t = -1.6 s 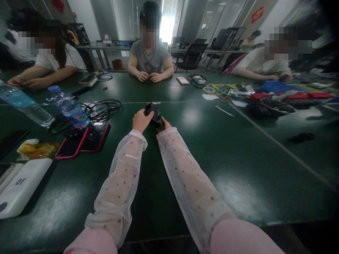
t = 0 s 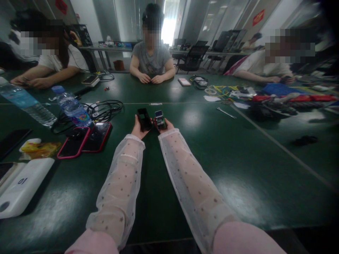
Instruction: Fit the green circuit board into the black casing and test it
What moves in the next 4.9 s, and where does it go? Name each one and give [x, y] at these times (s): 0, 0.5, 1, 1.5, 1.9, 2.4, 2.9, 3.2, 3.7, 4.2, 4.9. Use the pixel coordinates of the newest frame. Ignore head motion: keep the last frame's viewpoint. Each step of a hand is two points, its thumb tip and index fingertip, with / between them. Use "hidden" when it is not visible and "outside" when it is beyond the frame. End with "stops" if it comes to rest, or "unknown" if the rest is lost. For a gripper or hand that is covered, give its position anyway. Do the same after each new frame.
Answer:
green circuit board: [160, 121] [160, 121] [160, 121] [160, 121] [160, 122] [160, 121] [158, 120] [159, 113] [147, 114] [144, 121] [145, 122]
left hand: [136, 114]/[149, 116] [132, 114]/[147, 116] [132, 115]/[146, 115] [131, 116]/[144, 117] [128, 117]/[142, 117] [130, 116]/[146, 118] [131, 115]/[148, 119] stops
right hand: [164, 118]/[160, 116] [164, 118]/[159, 116] [163, 117]/[159, 116] [163, 117]/[159, 116] [164, 117]/[159, 116] [164, 117]/[159, 116] [163, 116]/[162, 115] [164, 109]/[165, 107] [145, 116]/[145, 107] [151, 111]/[150, 106] [165, 118]/[162, 116]

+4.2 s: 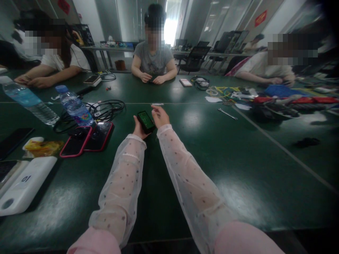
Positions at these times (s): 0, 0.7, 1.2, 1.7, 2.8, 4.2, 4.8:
black plastic casing: [146, 122] [146, 122] [146, 122] [147, 123] [147, 122] [159, 120] [161, 120]
left hand: [134, 116]/[150, 118] [134, 116]/[149, 119] [135, 115]/[151, 119] [137, 114]/[152, 119] [136, 114]/[151, 119] [165, 120]/[159, 118] [167, 120]/[158, 116]
right hand: [153, 111]/[152, 106] [166, 119]/[163, 117] [166, 119]/[163, 116] stops

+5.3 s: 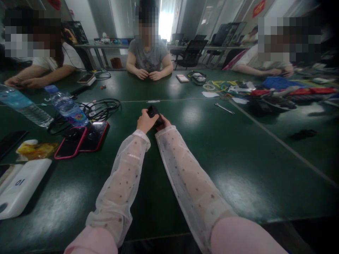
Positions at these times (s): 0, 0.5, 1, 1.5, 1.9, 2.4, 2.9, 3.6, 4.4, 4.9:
black plastic casing: [154, 114] [144, 111] [141, 117] [140, 118] [140, 118] [140, 117] [140, 118] [141, 119] [139, 119] [138, 120]
left hand: [157, 115]/[149, 110] [142, 111]/[142, 110] [133, 110]/[146, 115] [133, 111]/[145, 116] [133, 110]/[145, 117] [133, 110]/[145, 117] [133, 111]/[145, 117] [133, 112]/[146, 116] [128, 112]/[144, 116] [130, 111]/[144, 117]

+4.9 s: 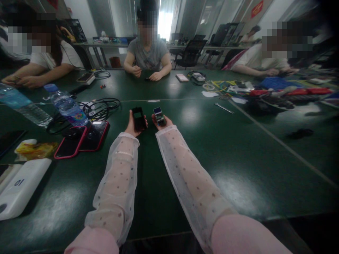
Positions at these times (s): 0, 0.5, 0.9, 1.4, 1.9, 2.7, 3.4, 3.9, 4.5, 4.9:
black plastic casing: [139, 119] [137, 119] [143, 119] [141, 121] [141, 120] [141, 119] [141, 119] [144, 119] [146, 120] [152, 119]
green circuit board: [159, 118] [159, 117] [154, 106] [144, 112] [141, 118] [141, 118] [142, 117] [146, 118] [150, 121] [153, 121]
left hand: [130, 111]/[145, 116] [127, 112]/[142, 116] [130, 114]/[146, 114] [132, 113]/[147, 113] [130, 115]/[145, 115] [131, 113]/[145, 114] [132, 112]/[146, 114] [146, 114]/[148, 116] [150, 115]/[151, 116] [155, 116]/[154, 118]
right hand: [162, 115]/[158, 112] [162, 114]/[159, 112] [158, 102]/[159, 96] [144, 114]/[144, 104] [153, 107]/[152, 102] [163, 115]/[160, 113] stops

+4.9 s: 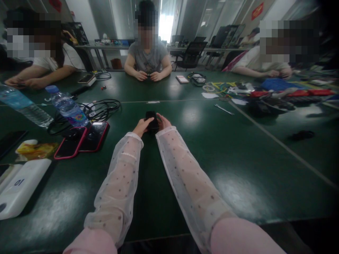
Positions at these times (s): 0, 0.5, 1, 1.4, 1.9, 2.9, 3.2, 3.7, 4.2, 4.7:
black plastic casing: [151, 121] [157, 119] [153, 111] [144, 120] [144, 120] [144, 119] [144, 120] [143, 121] [138, 123] [140, 121]
green circuit board: [152, 122] [156, 122] [159, 121] [160, 120] [160, 120] [155, 114] [153, 112] [147, 114] [135, 116] [138, 115]

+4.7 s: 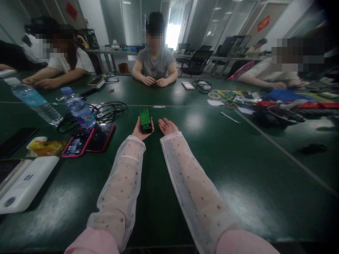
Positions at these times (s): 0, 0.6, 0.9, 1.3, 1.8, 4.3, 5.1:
black plastic casing: [146, 125] [148, 124] [149, 125] [152, 125] [156, 124] [159, 118] [146, 121]
green circuit board: [145, 119] [149, 123] [152, 124] hidden hidden [163, 128] [162, 124]
left hand: [142, 117]/[152, 116] [140, 117]/[152, 121] [144, 116]/[154, 120] [151, 120]/[151, 122] [160, 121]/[156, 123] [164, 119]/[155, 111] [142, 115]/[150, 119]
right hand: [169, 121]/[166, 119] [168, 121]/[166, 119] [168, 121]/[165, 118] [165, 120]/[160, 119] stops

